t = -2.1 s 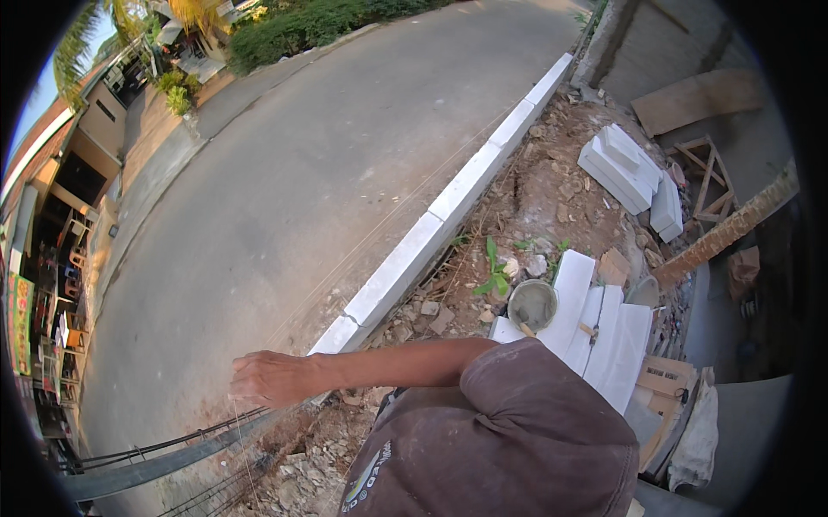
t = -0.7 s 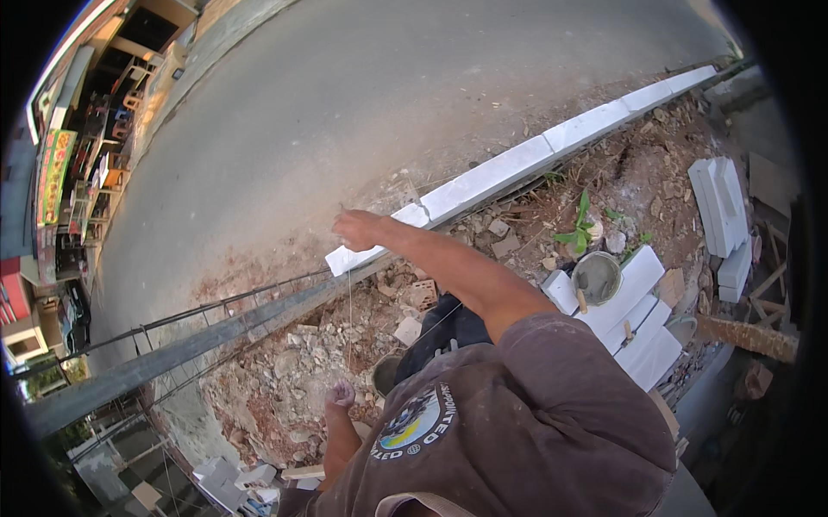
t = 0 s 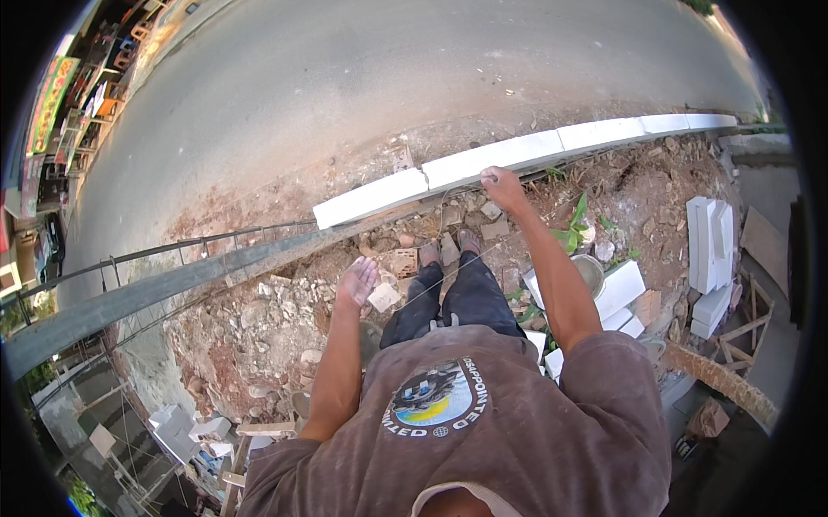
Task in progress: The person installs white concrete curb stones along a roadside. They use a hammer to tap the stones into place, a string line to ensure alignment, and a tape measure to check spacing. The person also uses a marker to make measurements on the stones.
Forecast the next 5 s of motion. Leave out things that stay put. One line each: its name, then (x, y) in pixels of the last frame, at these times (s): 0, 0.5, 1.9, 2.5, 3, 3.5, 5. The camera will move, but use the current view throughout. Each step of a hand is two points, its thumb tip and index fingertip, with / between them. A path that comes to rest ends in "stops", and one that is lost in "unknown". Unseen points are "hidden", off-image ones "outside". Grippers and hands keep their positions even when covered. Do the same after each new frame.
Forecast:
thin string line: (427, 287) (296, 205) hidden hidden hidden hidden hidden
left hand: (358, 262)/(361, 257) (239, 162)/(241, 148) (316, 200)/(315, 204) (464, 206)/(463, 208) (560, 183)/(557, 186) (656, 150)/(649, 150) (708, 127)/(706, 128)
right hand: (482, 183)/(482, 176) (518, 307)/(516, 305) (526, 319)/(522, 318) (561, 323)/(559, 319) (589, 331)/(587, 328) (683, 290)/(681, 286) (715, 254)/(714, 253)

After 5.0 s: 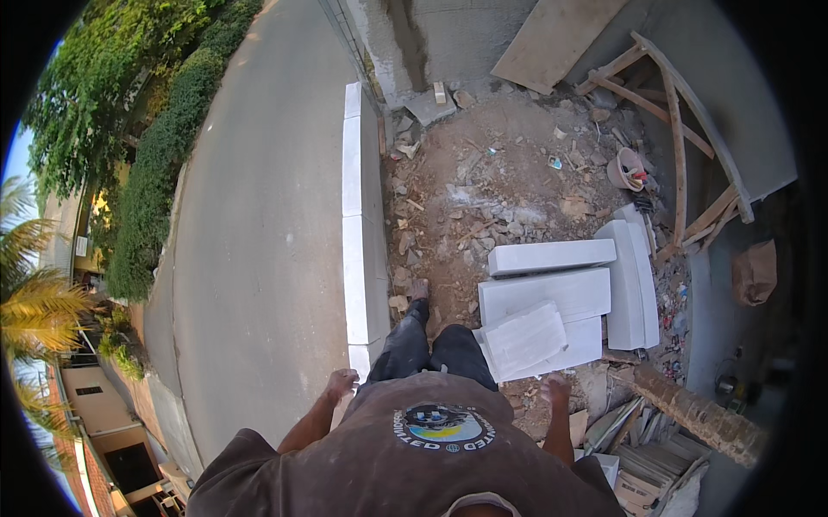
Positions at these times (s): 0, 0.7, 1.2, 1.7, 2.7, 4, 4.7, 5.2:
left hand: (354, 374)/(357, 374) (364, 226)/(364, 232) (412, 165)/(410, 172) (421, 118)/(418, 126) (501, 81)/(491, 87) (586, 88)/(584, 93) (608, 139)/(606, 144) (628, 137)/(626, 140)
right hand: (547, 379)/(546, 374) (488, 310)/(485, 310) (526, 237)/(522, 239) (558, 189)/(554, 193) (601, 177)/(600, 177) (492, 136)/(483, 143) (480, 169)/(472, 162) (538, 212)/(537, 201)

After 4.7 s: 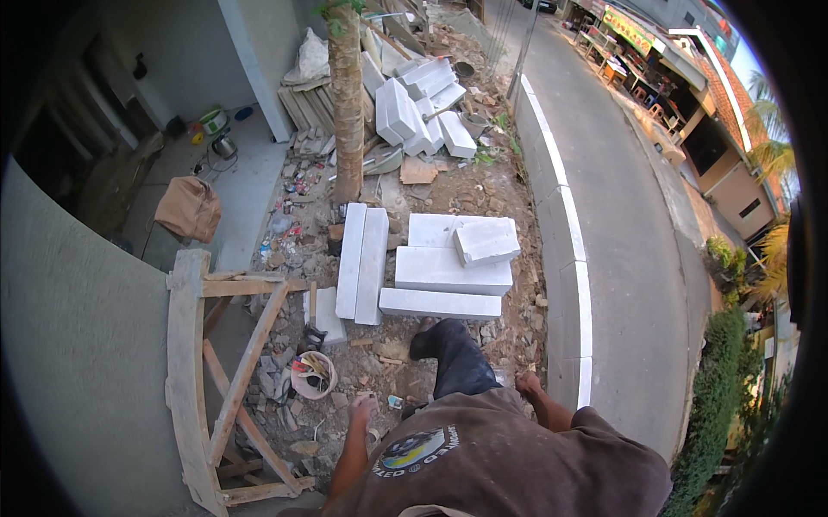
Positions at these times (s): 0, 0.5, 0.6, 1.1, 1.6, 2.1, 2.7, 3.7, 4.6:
black marker pen: hidden hidden hidden hidden hidden (503, 201) hidden hidden (479, 148)
black tape measure with green blade: hidden hidden hidden hidden (351, 71) (351, 71) (351, 71) (344, 70) (399, 54)
left hand: (367, 398)/(368, 395) (334, 397)/(335, 396) (333, 375)/(335, 373) (357, 289)/(359, 291) (383, 235)/(385, 238) (386, 152)/(386, 158) (383, 137)/(383, 141) (351, 84)/(343, 82) (389, 61)/(394, 66)
right hand: (515, 375)/(518, 383) (496, 321)/(493, 332) (499, 314)/(495, 324) (519, 350)/(513, 356) (526, 336)/(521, 338) (500, 193)/(498, 198) (497, 166)/(497, 170) (477, 142)/(480, 148) (476, 146)/(474, 150)

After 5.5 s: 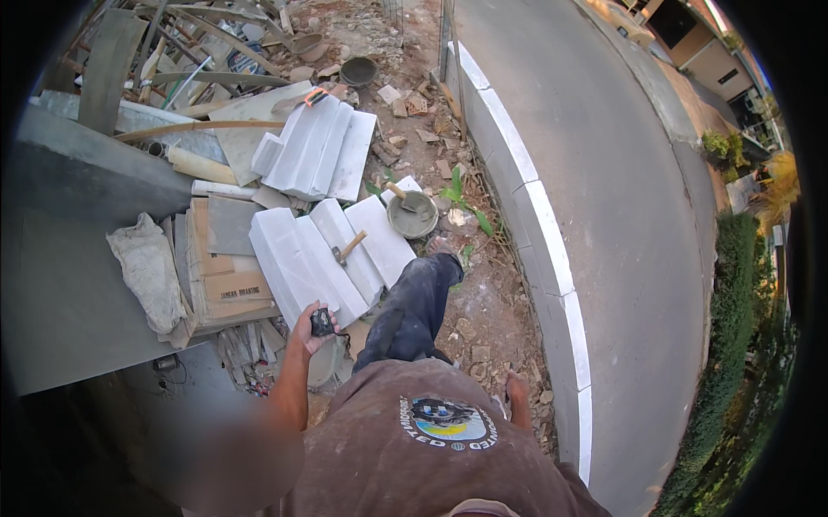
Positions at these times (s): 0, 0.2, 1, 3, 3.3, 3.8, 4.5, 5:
black marker pen: (508, 389) (541, 344) (531, 156) (447, 14) (460, 14) outside outside (475, 3)
black tape measure with green blade: (321, 322) (339, 296) (327, 300) outside outside outside stops
black marker cap: hidden hidden hidden (440, 11) (446, 6) outside outside (463, 5)
left hand: (317, 300)/(326, 306) (332, 283)/(342, 288) (315, 303)/(323, 300) (435, 13)/(439, 11) (440, 4)/(441, 4) outside/(450, 5) outside/(454, 10) (453, 2)/(454, 8)
right hand: (510, 370)/(504, 379) (539, 327)/(535, 337) (528, 153)/(532, 162) (451, 10)/(447, 18) (464, 10)/(463, 20) outside outside outside/(474, 1)

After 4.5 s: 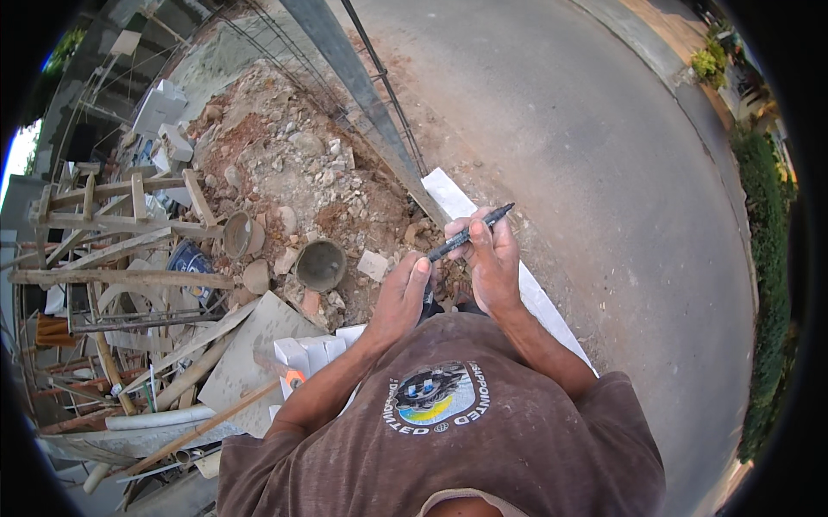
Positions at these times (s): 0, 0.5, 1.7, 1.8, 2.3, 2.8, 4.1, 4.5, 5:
black marker pen: (474, 230) (476, 242) (524, 239) (520, 238) (498, 325) (494, 331) (485, 262) (466, 193) (436, 171)
black tape measure with green blade: (424, 292) (417, 292) (148, 146) (160, 118) (297, 65) (334, 76) (326, 84) (306, 69) (280, 53)
black marker cap: (435, 255) (452, 274) (517, 243) (508, 247) hidden hidden (481, 275) (481, 198) (450, 172)
left hand: (425, 262)/(433, 278) (424, 267)/(427, 258) (192, 137)/(174, 137) (211, 98)/(184, 102) (339, 57)/(316, 53) (371, 72)/(350, 68) (353, 74)/(331, 70) (330, 66)/(307, 57) (312, 47)/(287, 36)
right hand: (480, 223)/(470, 220) (476, 225)/(469, 225) (544, 210)/(541, 216) (528, 215)/(525, 219) (507, 303)/(503, 305) (506, 313)/(499, 315) (493, 256)/(490, 244) (464, 185)/(449, 186) (420, 167)/(415, 171)

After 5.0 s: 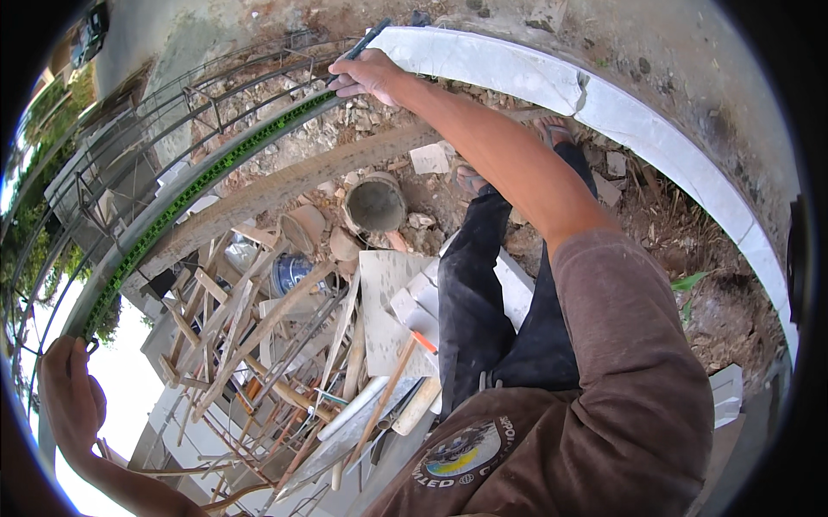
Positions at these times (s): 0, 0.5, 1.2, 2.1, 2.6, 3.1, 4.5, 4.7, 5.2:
black marker pen: (358, 48) (354, 48) (350, 50) (341, 49) (336, 49) (346, 53) (337, 52) (337, 53) (301, 61)
black tape measure with green blade: (83, 381) (85, 383) (63, 380) (89, 398) (96, 402) (96, 404) hidden (98, 407) (93, 395)
black marker cap: (378, 30) (372, 29) (369, 26) (353, 31) (349, 32) (361, 31) (350, 27) (352, 30) (323, 28)
left hand: (71, 343)/(68, 346) (73, 346)/(73, 368) (51, 326)/(52, 344) (81, 350)/(84, 386) (89, 353)/(91, 391) (87, 352)/(92, 392) unknown
right hand: (331, 69)/(334, 75) (325, 71)/(331, 74) (327, 72)/(333, 75) (319, 76)/(331, 87) (313, 74)/(321, 83) (324, 80)/(329, 84) (317, 79)/(326, 82) (319, 79)/(329, 83) (271, 95)/(274, 98)

